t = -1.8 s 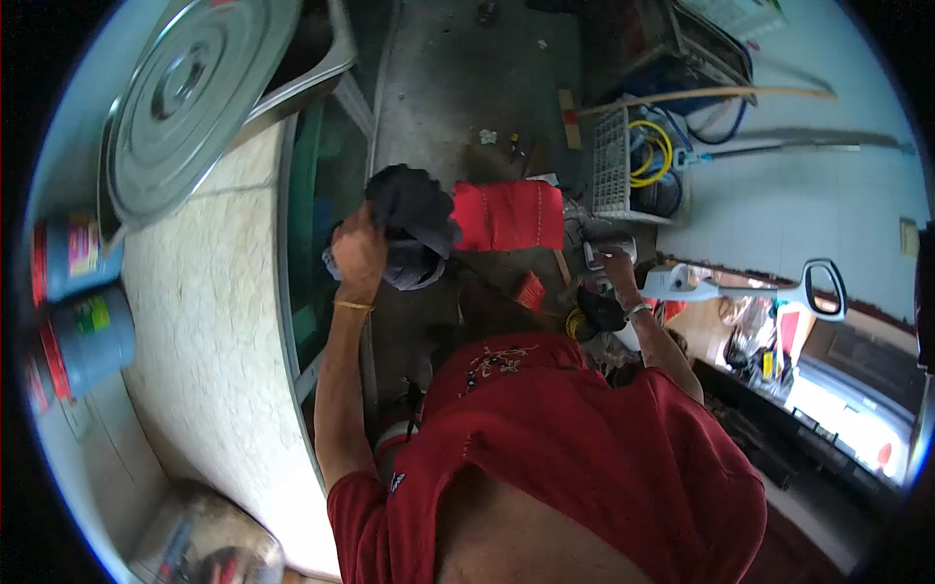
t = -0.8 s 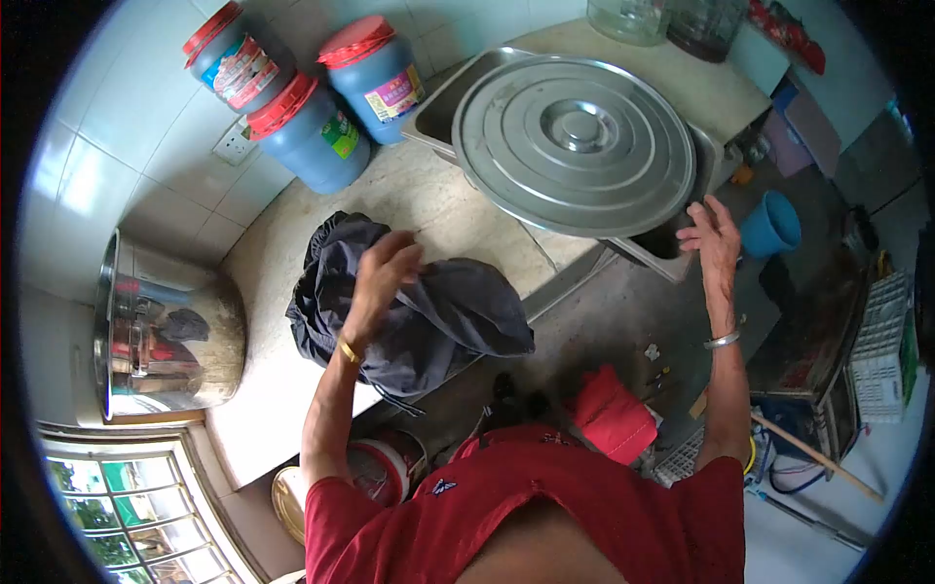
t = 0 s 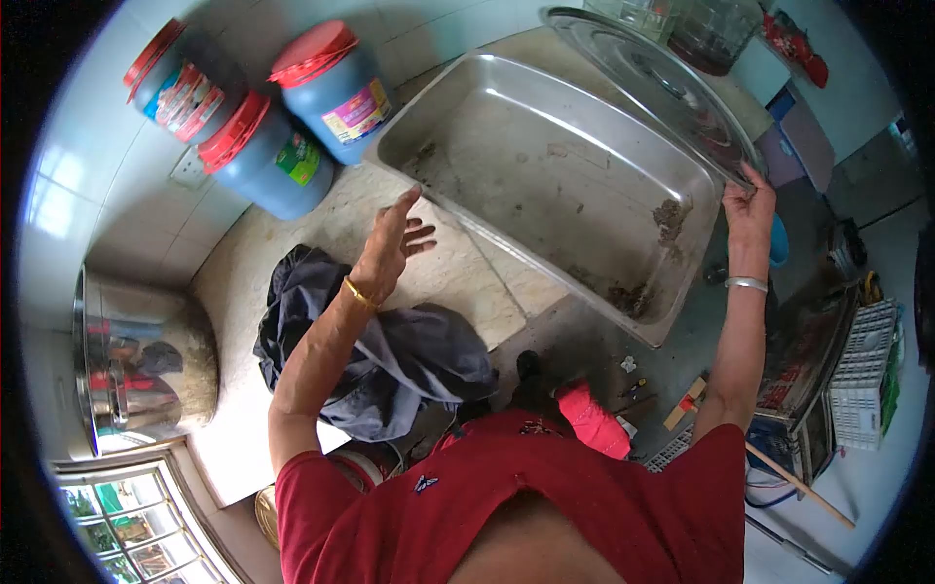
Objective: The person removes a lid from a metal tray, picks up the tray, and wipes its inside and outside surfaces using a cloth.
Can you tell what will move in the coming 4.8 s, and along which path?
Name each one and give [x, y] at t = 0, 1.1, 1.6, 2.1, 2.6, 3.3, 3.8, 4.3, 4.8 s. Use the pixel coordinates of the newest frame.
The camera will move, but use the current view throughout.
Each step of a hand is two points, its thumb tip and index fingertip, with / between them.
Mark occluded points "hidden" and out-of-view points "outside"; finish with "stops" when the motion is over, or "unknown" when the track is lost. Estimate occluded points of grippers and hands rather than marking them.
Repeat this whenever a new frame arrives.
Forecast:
round metal lid: [665, 91] [698, 124] stops
rectangular metal tray: [548, 190] [557, 202] [546, 209] [551, 205] [550, 207] [582, 161] [546, 116] [543, 126] [658, 201]
left hand: [406, 191]/[412, 198] [444, 214]/[445, 212] [452, 198]/[454, 199] [399, 130]/[383, 118] [392, 127]/[387, 123] [407, 150]/[395, 149] [369, 151]/[365, 150] [364, 175]/[359, 175] [460, 176]/[456, 178]
right hand: [740, 168]/[737, 163] [733, 179]/[714, 177] [707, 227]/[714, 226] [698, 228]/[716, 219] [703, 229]/[718, 213] [747, 121]/[755, 103] [745, 144]/[750, 144] [743, 156]/[746, 153] [855, 242]/[864, 224]

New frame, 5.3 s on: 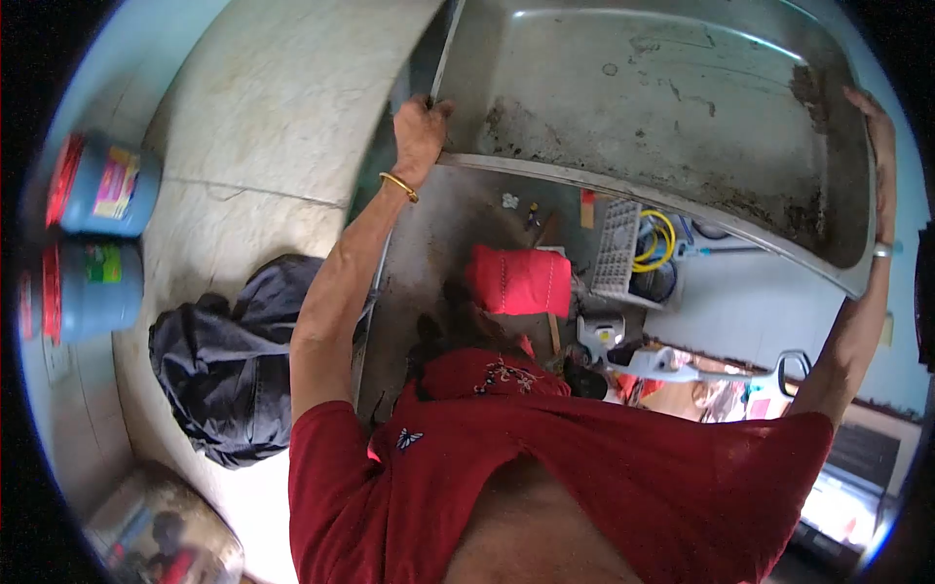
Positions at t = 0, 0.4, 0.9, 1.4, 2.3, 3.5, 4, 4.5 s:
rectangular metal tray: [657, 117] [645, 158] [527, 163] [472, 174] [466, 189] [469, 188] [450, 204] [446, 209]
left hand: [448, 106]/[433, 115] [552, 148]/[548, 140] [578, 189]/[579, 187] [500, 195]/[501, 193] [484, 200]/[483, 195] [481, 199]/[477, 196] [444, 212]/[436, 219] [433, 218]/[422, 219]
right hand: [848, 94]/[840, 86] [723, 78]/[730, 80] [556, 143]/[575, 141] [478, 161]/[486, 159] [472, 173]/[476, 176] [462, 174]/[466, 179] [535, 299]/[531, 300] [528, 295]/[526, 296]

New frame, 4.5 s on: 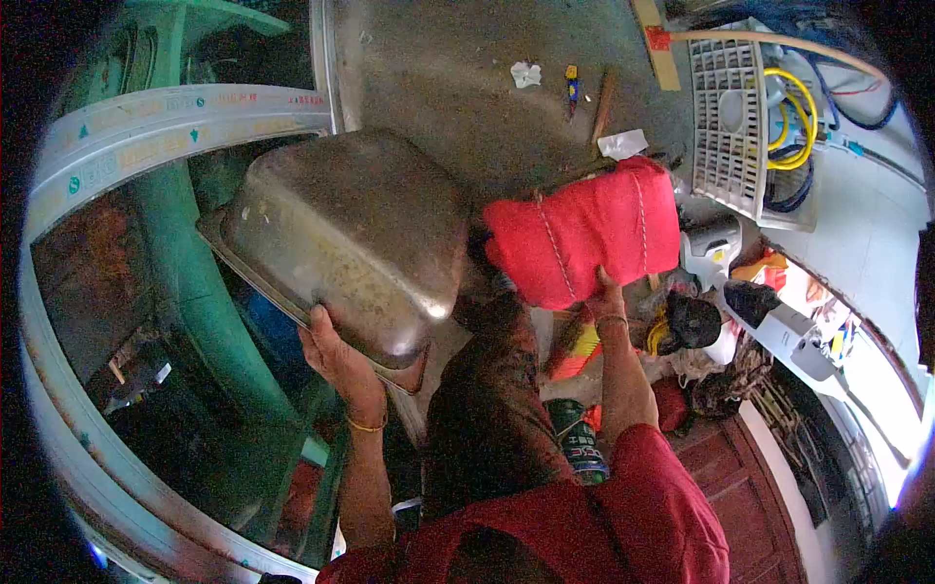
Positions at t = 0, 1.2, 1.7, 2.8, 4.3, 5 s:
dark gray cloth: outside outside outside outside [442, 73] [410, 143]
rectangular metal tray: [348, 241] [255, 73] [422, 72] [505, 42] [446, 90] [389, 95]
small stool with red cushion: [583, 232] [603, 303] [603, 303] hidden hidden hidden
left hand: [317, 311]/[311, 299] [228, 109]/[257, 96] [394, 130]/[410, 127] [390, 372]/[352, 380] [465, 47]/[449, 39] [395, 130]/[386, 126]
right hand: [603, 266]/[599, 257] [580, 159]/[584, 129] [494, 79]/[492, 61] outside outside outside

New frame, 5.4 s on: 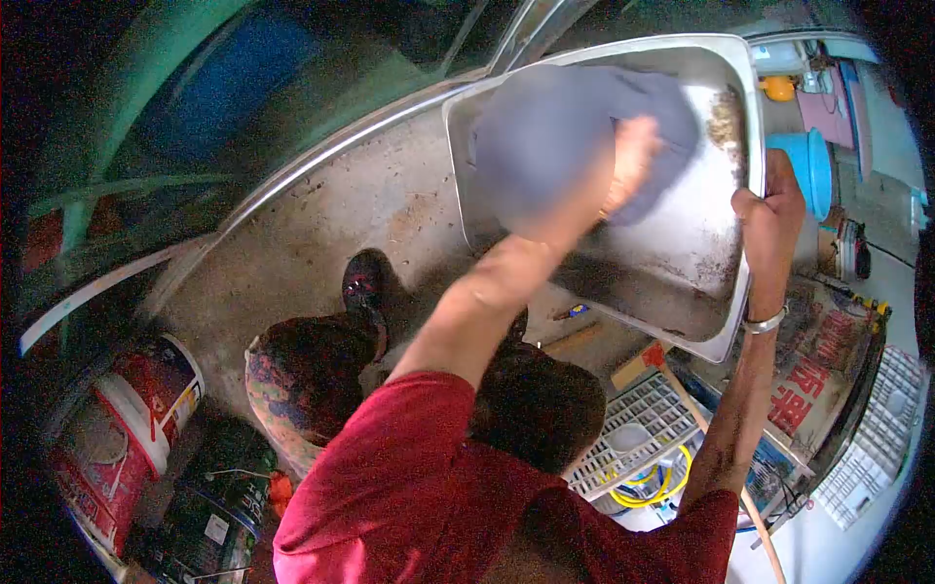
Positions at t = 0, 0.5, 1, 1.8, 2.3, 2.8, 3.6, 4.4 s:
dark gray cloth: [577, 143] [633, 130] [564, 106] [676, 136] [578, 150] [624, 253] [597, 181] [596, 205]
rectangular metal tray: [614, 197] [630, 202] [646, 224] [646, 221] [650, 220] [652, 201] [609, 213] [618, 223]
left hand: [648, 145]/[648, 141] [709, 162]/[695, 144] [578, 115]/[577, 103] [738, 171]/[738, 156] [625, 136]/[647, 146] [624, 289]/[630, 263] [712, 201]/[713, 174] [649, 272]/[645, 256]
right hand: [746, 195]/[750, 165] [755, 222]/[762, 199] [749, 258]/[759, 232] [803, 170]/[763, 161] [750, 134]/[749, 161] [758, 143]/[754, 165] [750, 137]/[744, 131] [755, 167]/[751, 168]

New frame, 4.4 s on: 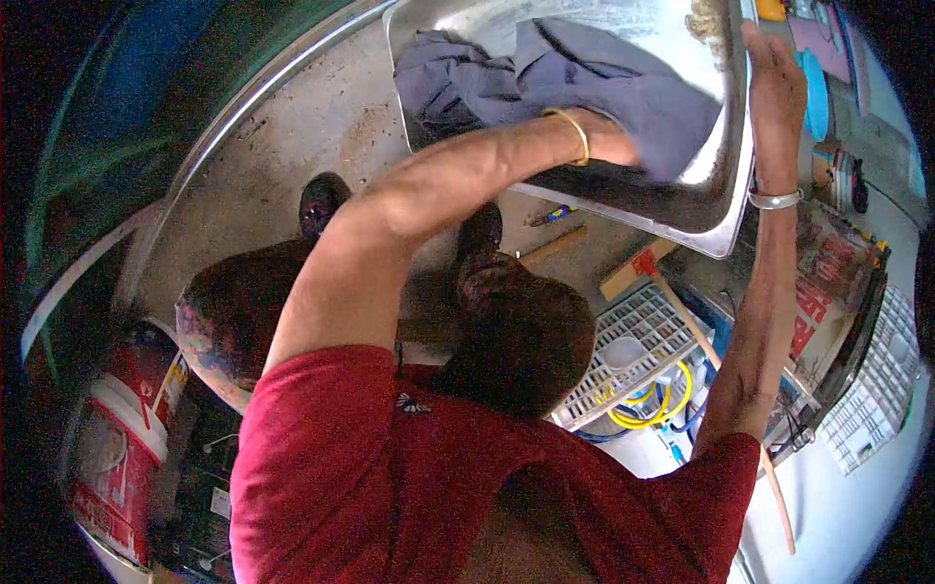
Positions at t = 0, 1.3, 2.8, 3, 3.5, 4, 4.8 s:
dark gray cloth: [562, 91] [430, 96] outside [540, 7] [537, 1] [542, 51] [546, 27]
rectangular metal tray: [584, 95] [541, 72] [538, 52] [540, 50] [540, 49] [552, 56] [562, 60]
left hand: [630, 160]/[625, 144] [389, 112]/[391, 104] [672, 5]/outside [669, 58]/[681, 41] [665, 19]/outside [657, 92]/[677, 69] [657, 71]/[680, 42]
right hand: [746, 31]/[742, 38] [733, 8]/[730, 18] outside outside/[726, 5] outside/[730, 9] [736, 6]/[736, 28] [747, 23]/[740, 37]

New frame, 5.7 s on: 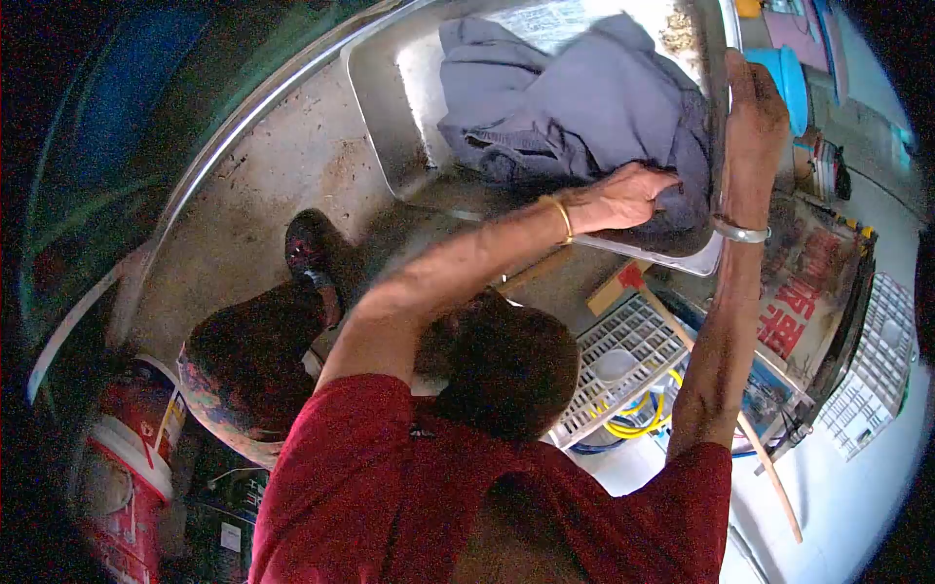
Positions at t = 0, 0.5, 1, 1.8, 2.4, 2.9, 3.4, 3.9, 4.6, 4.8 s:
dark gray cloth: [581, 120] [472, 129] [404, 111] [410, 109] outside [422, 94] [435, 96] [474, 104] [456, 126] [311, 151]
rectangular metal tray: [548, 117] [575, 136] [565, 124] [563, 132] [533, 124] [565, 137] [588, 156] [583, 158] [568, 173] [535, 156]
left hand: [653, 198]/[672, 176] [543, 169]/[542, 154] [438, 170]/[435, 169] [424, 89]/[427, 99] [627, 37]/outside [381, 64]/[376, 46] [394, 76]/[390, 41] [429, 105]/[438, 86] [373, 120]/[387, 103] [227, 160]/[242, 139]
right hand: [735, 63]/[734, 78] [751, 98]/[740, 104] [746, 94]/[737, 103] [729, 160]/[737, 129] [725, 135]/[734, 104] [727, 178]/[742, 158] [712, 215]/[719, 207] [643, 221]/[655, 229] [604, 165]/[596, 116] [612, 164]/[599, 112]

